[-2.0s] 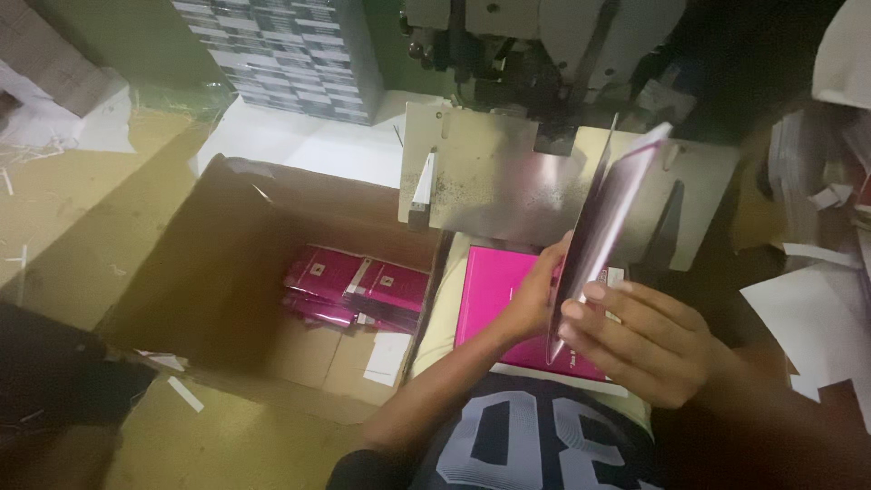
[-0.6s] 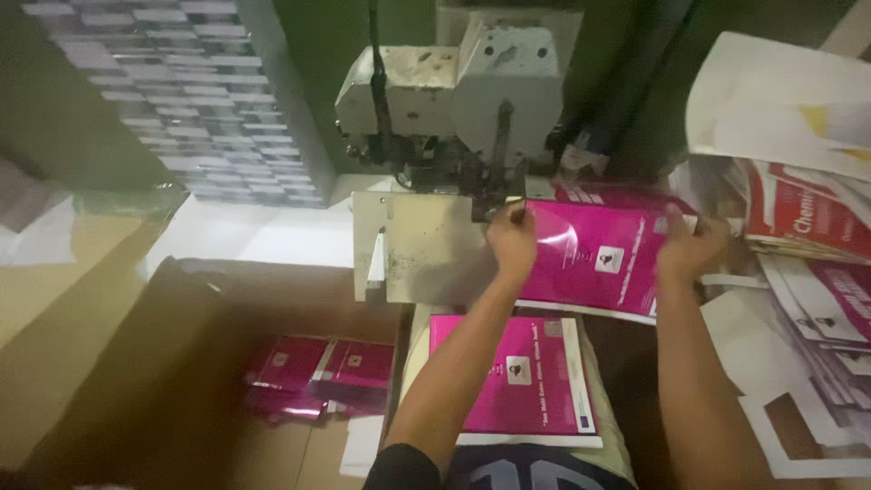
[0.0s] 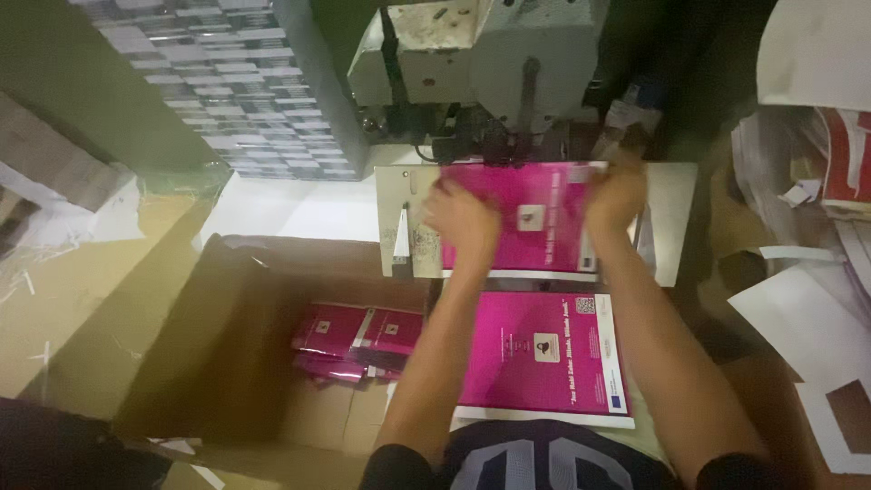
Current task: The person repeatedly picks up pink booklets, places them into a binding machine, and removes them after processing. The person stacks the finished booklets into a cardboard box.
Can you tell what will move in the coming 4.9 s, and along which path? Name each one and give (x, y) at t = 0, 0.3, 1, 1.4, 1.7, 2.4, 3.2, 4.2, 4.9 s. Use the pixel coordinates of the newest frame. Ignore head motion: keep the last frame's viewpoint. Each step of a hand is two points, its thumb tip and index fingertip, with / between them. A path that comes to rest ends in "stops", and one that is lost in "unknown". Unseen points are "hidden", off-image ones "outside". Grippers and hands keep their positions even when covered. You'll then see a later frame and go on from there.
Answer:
pink booklet: (524, 218) (488, 217) (535, 223) (552, 225) (552, 212) (360, 330) (392, 337) stops
pink booklet: (539, 351) (539, 351) (539, 351) (539, 351) (539, 351) (539, 351) (553, 338) (581, 287) (605, 281)
left hand: (497, 202)/(445, 180) (464, 205)/(418, 179) (497, 208)/(466, 179) (510, 203)/(485, 176) (486, 226)/(490, 219) (361, 368)/(335, 363) (496, 332)/(500, 317) (580, 346)/(569, 289) (578, 331)/(550, 275)
right hand: (605, 160)/(607, 160) (551, 179)/(555, 176) (537, 167)/(548, 172) (541, 181)/(548, 184) (531, 232)/(516, 222) (588, 334)/(596, 292) (603, 299)/(597, 297) (571, 397)/(543, 381) (555, 394)/(599, 393)

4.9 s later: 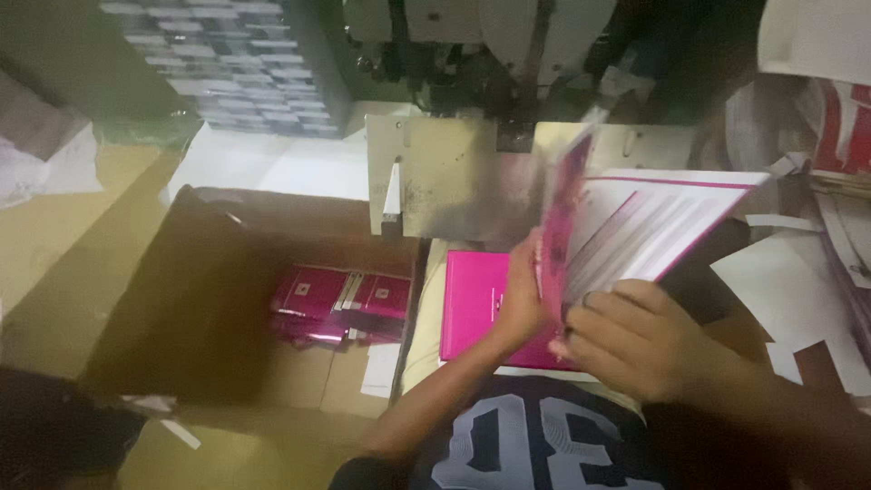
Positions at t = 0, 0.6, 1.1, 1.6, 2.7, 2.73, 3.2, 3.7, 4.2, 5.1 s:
pink booklet: (606, 238) (653, 199) (518, 179) (483, 177) (556, 179) (558, 171) (268, 250) (381, 293) stops
pink booklet: (483, 302) (483, 302) (483, 302) (483, 302) (483, 302) (483, 302) (483, 302) (483, 302) (520, 268) (573, 224)
left hand: (574, 289)/(547, 233) (580, 144)/(569, 126) (479, 155)/(440, 136) (460, 158)/(413, 124) (500, 160)/(489, 131) (502, 164)/(500, 139) (291, 286)/(262, 291) (374, 285)/(362, 276) (485, 292)/(505, 268) (563, 275)/(562, 234)
right hand: (555, 346)/(597, 346) (765, 144)/(800, 159) (591, 135)/(598, 135) (547, 129)/(567, 125) (542, 168)/(540, 143) (535, 174)/(535, 159) (573, 282)/(571, 259) (579, 293)/(591, 264) (586, 262)/(569, 266) (563, 332)/(545, 321)

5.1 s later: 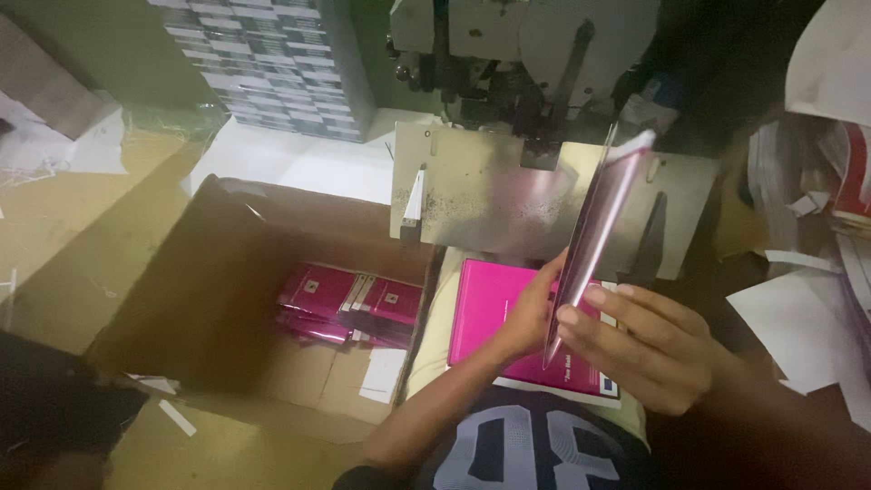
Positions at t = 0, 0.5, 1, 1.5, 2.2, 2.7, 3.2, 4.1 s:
pink booklet: (596, 238) (644, 143) (655, 222) (505, 194) (524, 193) (579, 199) (515, 193) (403, 296)
left hand: (578, 290)/(578, 250) (569, 232)/(544, 198) (586, 171)/(574, 160) (485, 172)/(441, 141) (487, 180)/(458, 154) (512, 172)/(511, 151) (436, 210)/(433, 205) (396, 284)/(392, 274)
right hand: (580, 342)/(563, 330) (700, 270)/(741, 269) (771, 178)/(782, 191) (575, 163)/(582, 165) (565, 148)/(586, 148) (561, 158)/(568, 163) (546, 274)/(526, 257) (587, 326)/(603, 289)

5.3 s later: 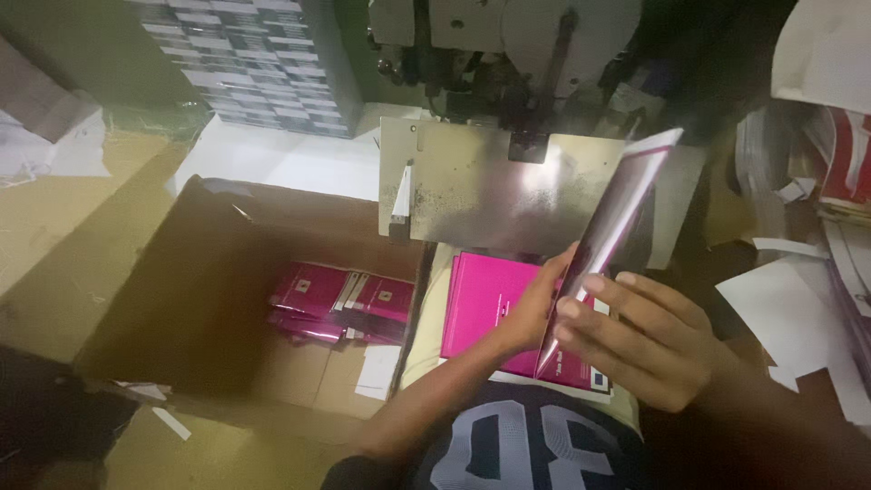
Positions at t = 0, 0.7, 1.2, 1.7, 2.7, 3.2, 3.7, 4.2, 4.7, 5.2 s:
pink booklet: (608, 238) (592, 242) (631, 212) (657, 224) (492, 183) (498, 188) (503, 189) (529, 183) (563, 184) (363, 152)
left hand: (578, 286)/(582, 248) (579, 271)/(586, 281) (570, 247)/(554, 239) (584, 156)/(575, 143) (466, 158)/(425, 131) (441, 144)/(430, 144) (444, 151)/(444, 155) (493, 171)/(463, 141) (515, 172)/(497, 134) (361, 214)/(349, 217)
right hand: (593, 344)/(559, 327) (573, 335)/(554, 328) (601, 325)/(648, 327) (767, 169)/(800, 193) (565, 145)/(566, 148) (562, 138)/(569, 127) unknown

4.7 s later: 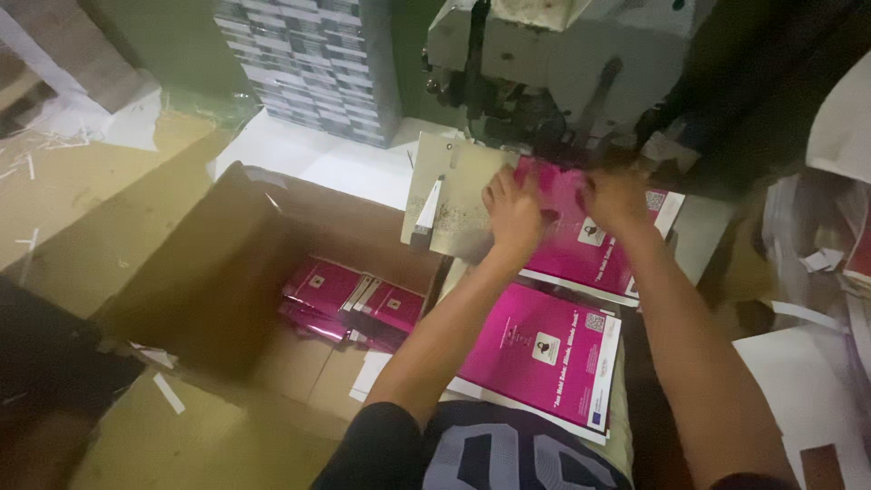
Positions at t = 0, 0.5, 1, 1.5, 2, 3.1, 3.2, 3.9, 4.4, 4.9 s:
pink booklet: (588, 229) (402, 171) (372, 293) (402, 296) stops
pink booklet: (539, 350) (539, 350) (539, 350) (551, 324) (607, 291) (647, 300) (657, 295) (658, 254) (526, 210) (521, 211)
left hand: (542, 210)/(530, 171) (390, 228)/(377, 229) (373, 303)/(361, 324) (489, 297)/(494, 253) (594, 336)/(603, 288) (588, 327)/(546, 259) (585, 309)/(540, 244) (604, 214)/(585, 180) (509, 189)/(470, 156) (496, 192)/(461, 151)
right hand: (579, 188)/(588, 184) (568, 308)/(552, 295) (583, 357)/(605, 322) (627, 306)/(625, 294) (597, 392)/(557, 363) (573, 386)/(609, 388) (605, 371)/(641, 379) (766, 222)/(791, 229) (600, 182)/(603, 189) (597, 176)/(609, 178)

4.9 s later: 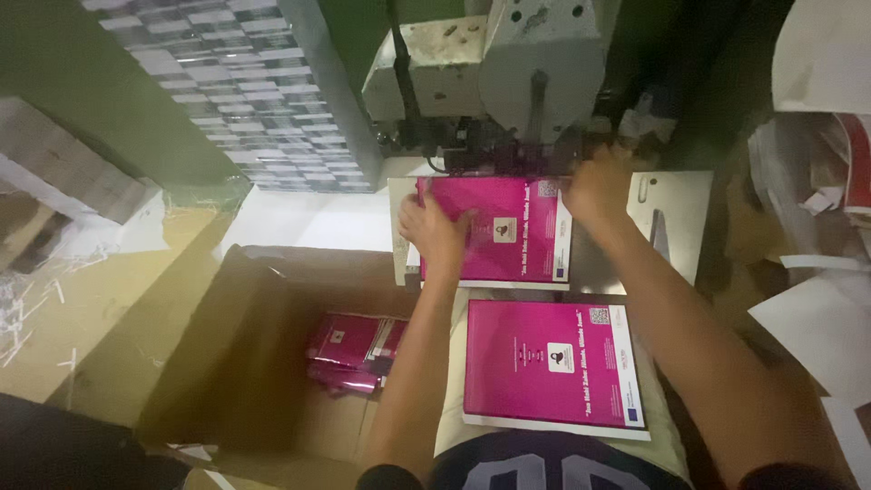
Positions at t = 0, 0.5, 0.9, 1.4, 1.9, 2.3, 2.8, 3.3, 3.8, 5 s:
pink booklet: (495, 230) (571, 232) (583, 223) (286, 298) (402, 344) stops
pink booklet: (550, 361) (550, 361) (550, 361) (550, 361) (550, 361) (555, 342) (609, 276) (608, 271) (638, 156) (500, 231)
left hand: (471, 215)/(427, 186) (506, 207)/(502, 183) (505, 216)/(510, 202) (318, 331)/(293, 342) (414, 324)/(397, 317) (492, 323)/(494, 287) (595, 316)/(606, 293) (589, 319)/(592, 284) (565, 273)/(529, 230) (479, 219)/(437, 184)
right hand: (561, 177)/(574, 176) (552, 187)/(561, 191) (551, 218)/(548, 208) (595, 329)/(606, 297) (599, 342)/(614, 308) (624, 303)/(618, 290) (596, 387)/(552, 369) (598, 393)/(560, 373) (724, 269)/(784, 266) (573, 182)/(577, 185)

